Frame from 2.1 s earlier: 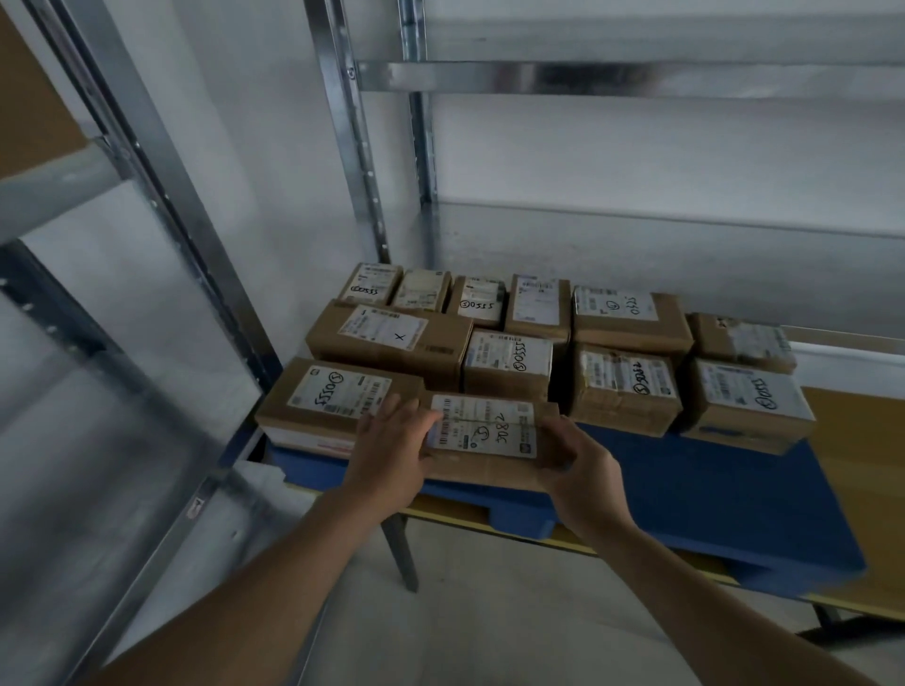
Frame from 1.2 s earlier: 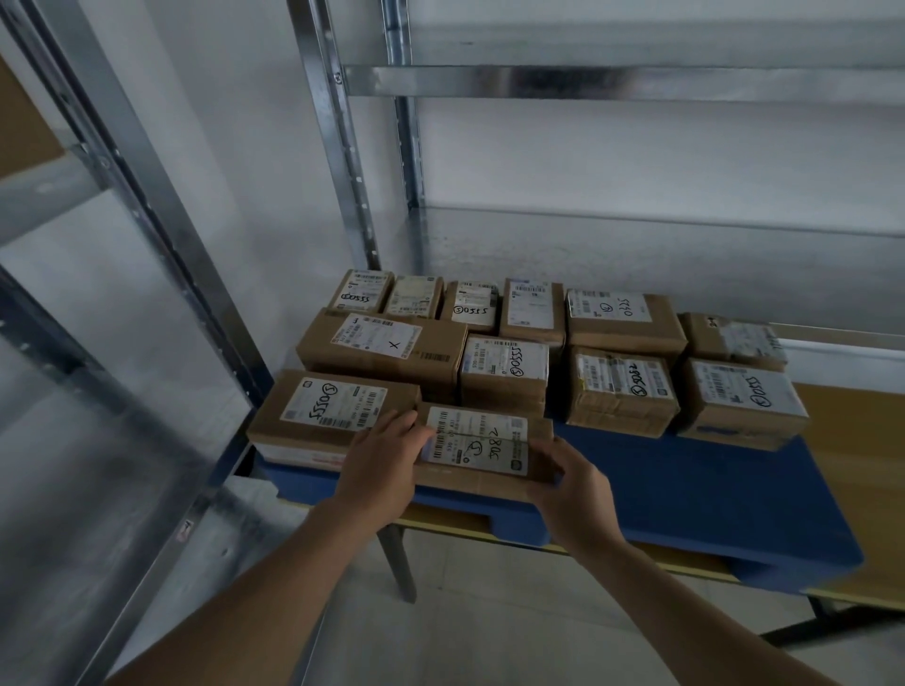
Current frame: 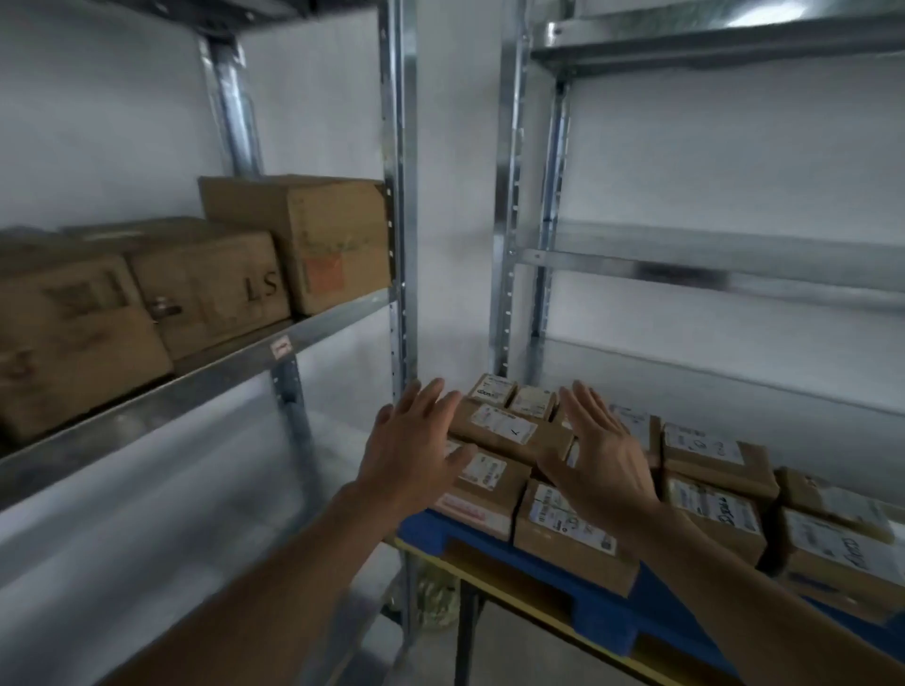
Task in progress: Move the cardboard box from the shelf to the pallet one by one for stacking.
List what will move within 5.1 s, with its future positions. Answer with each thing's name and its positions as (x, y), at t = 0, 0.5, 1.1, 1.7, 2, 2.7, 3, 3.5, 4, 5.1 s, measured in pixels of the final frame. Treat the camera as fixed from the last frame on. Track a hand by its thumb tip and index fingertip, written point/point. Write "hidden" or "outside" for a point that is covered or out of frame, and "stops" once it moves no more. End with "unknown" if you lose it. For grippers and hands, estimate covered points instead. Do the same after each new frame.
left hand: (473, 438)/(456, 382) (308, 489)/(261, 400) unknown
right hand: (536, 439)/(564, 375) (387, 448)/(415, 339) unknown

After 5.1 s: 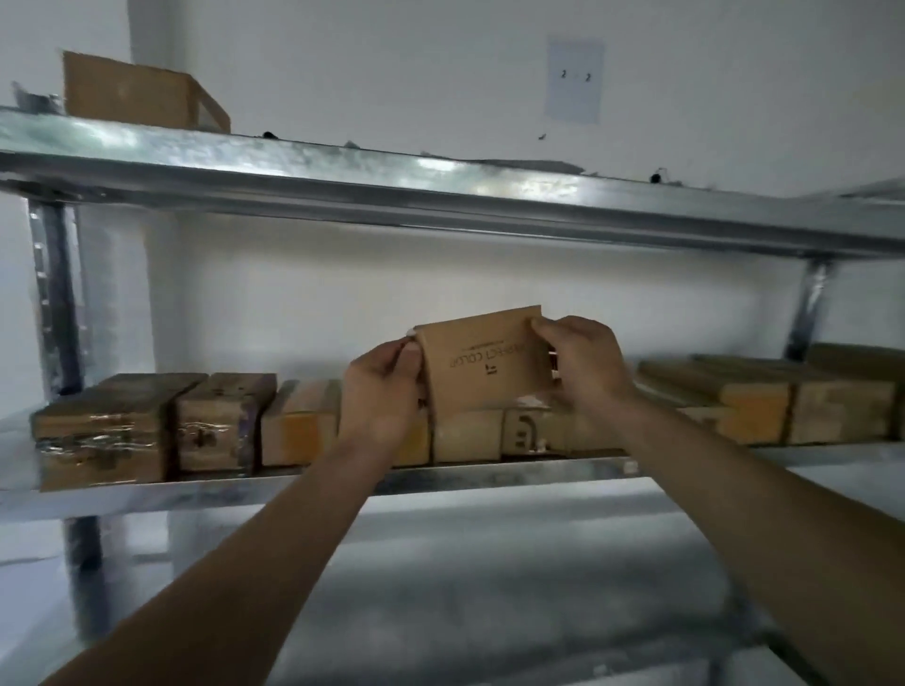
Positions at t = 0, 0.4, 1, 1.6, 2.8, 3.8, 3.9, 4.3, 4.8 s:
small cardboard box marked 5082: (484, 361) (731, 426) outside outside outside outside outside outside outside
left hand: (411, 343)/(439, 358) (656, 370)/(669, 392) (894, 490)/(879, 484) outside outside outside outside outside outside
right hand: (527, 315)/(527, 342) (792, 360)/(773, 381) outside outside outside outside outside outside outside

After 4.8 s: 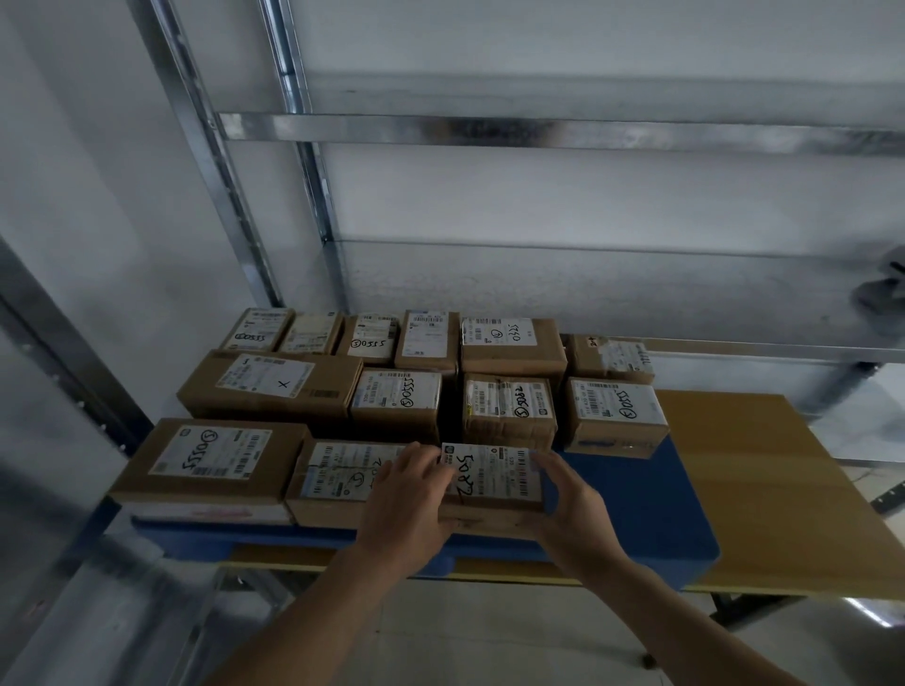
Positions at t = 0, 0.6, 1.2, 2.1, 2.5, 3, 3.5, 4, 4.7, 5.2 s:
left hand: (458, 514)/(459, 463) (379, 472)/(335, 393) unknown
right hand: (522, 513)/(523, 452) (413, 467)/(440, 364) unknown

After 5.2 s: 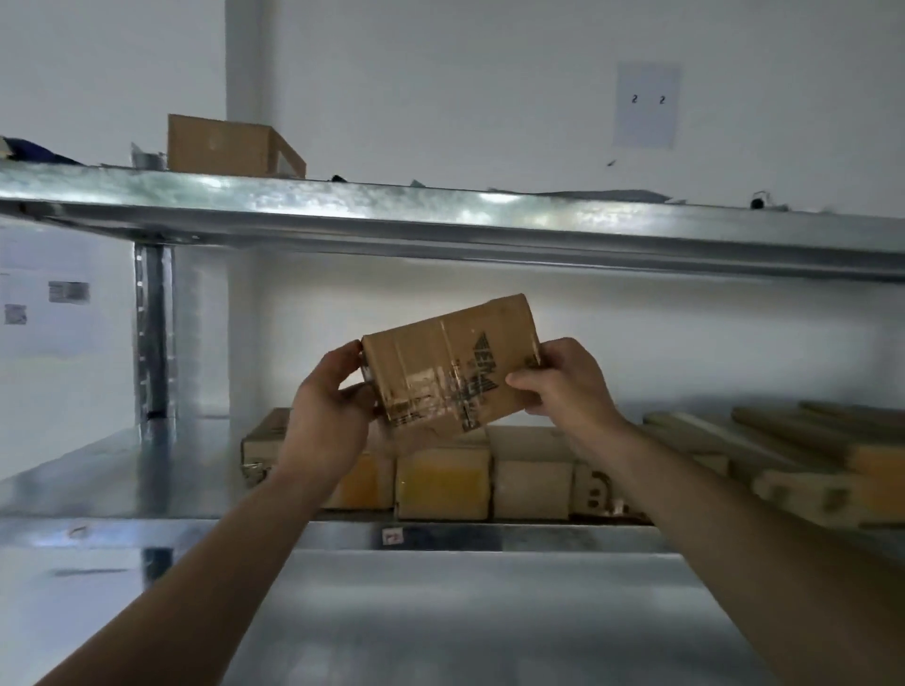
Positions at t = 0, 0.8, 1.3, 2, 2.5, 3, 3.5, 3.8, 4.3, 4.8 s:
taped EMS cardboard box: (452, 368) outside outside hidden hidden hidden hidden hidden hidden hidden
left hand: (369, 395)/(381, 343) (865, 411)/(862, 408) outside outside unknown
right hand: (502, 376)/(516, 361) outside outside unknown

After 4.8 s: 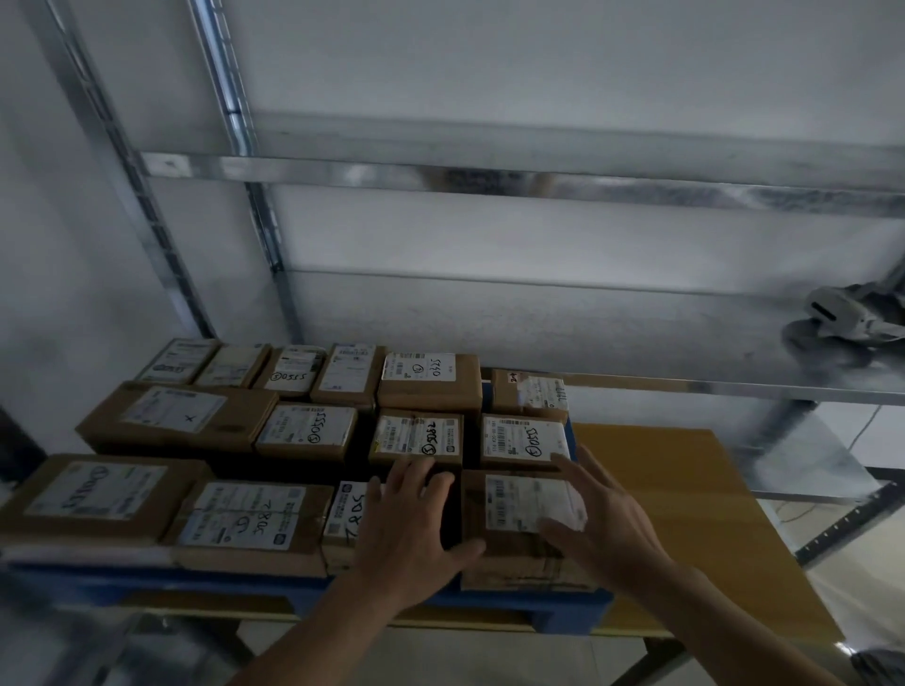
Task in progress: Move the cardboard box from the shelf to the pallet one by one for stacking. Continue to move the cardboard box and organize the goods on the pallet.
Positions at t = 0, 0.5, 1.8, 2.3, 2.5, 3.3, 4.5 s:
left hand: (484, 539)/(452, 469) (324, 437)/(289, 352) unknown
right hand: (533, 519)/(547, 443) (368, 405)/(404, 304) unknown

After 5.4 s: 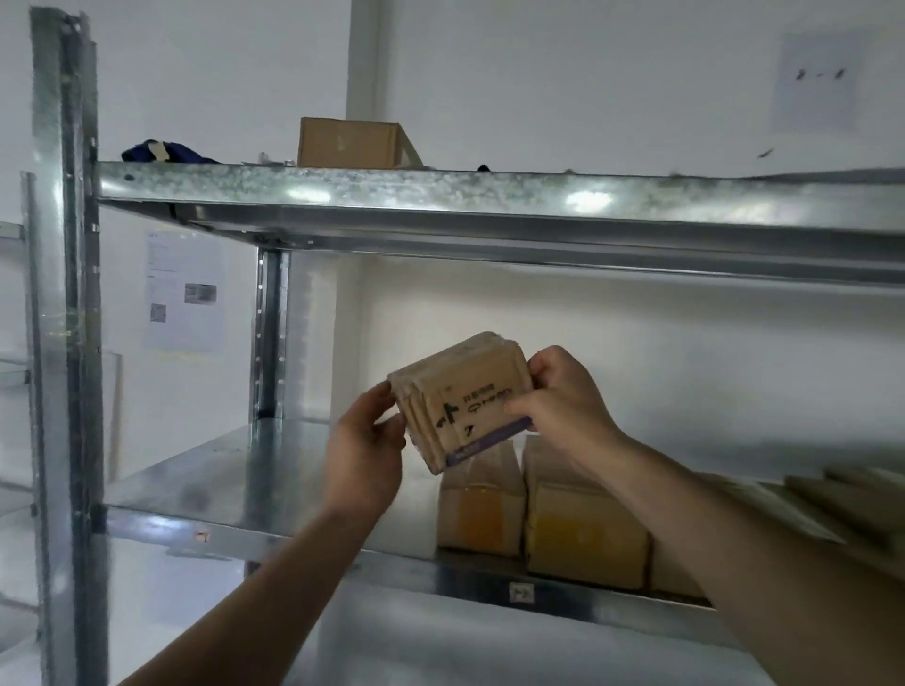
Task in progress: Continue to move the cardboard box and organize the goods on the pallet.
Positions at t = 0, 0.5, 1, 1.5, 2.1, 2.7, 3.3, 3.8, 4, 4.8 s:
small cardboard box with purple tape: (461, 400) (787, 467) outside outside hidden hidden hidden hidden outside outside
left hand: (394, 418)/(402, 378) (703, 436)/(688, 431) outside outside unknown
right hand: (504, 403)/(520, 380) (886, 419)/(840, 426) outside unknown

